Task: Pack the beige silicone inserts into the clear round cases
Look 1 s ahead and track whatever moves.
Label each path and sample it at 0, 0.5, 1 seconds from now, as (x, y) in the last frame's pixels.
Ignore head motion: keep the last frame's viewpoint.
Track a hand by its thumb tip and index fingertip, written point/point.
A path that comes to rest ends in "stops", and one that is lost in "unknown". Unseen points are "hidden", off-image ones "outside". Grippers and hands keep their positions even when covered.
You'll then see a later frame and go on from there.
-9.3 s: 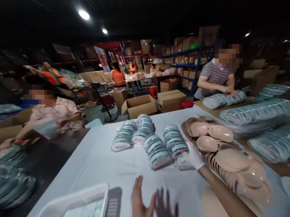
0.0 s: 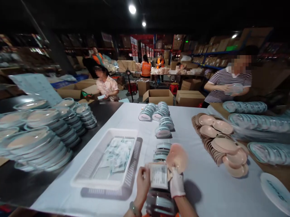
beige silicone insert: (177, 158) (175, 170) (163, 173)
clear round case: (159, 176) (163, 181) (165, 174)
right hand: (170, 165)/(166, 163) (174, 173)/(174, 164) (169, 180)/(163, 175)

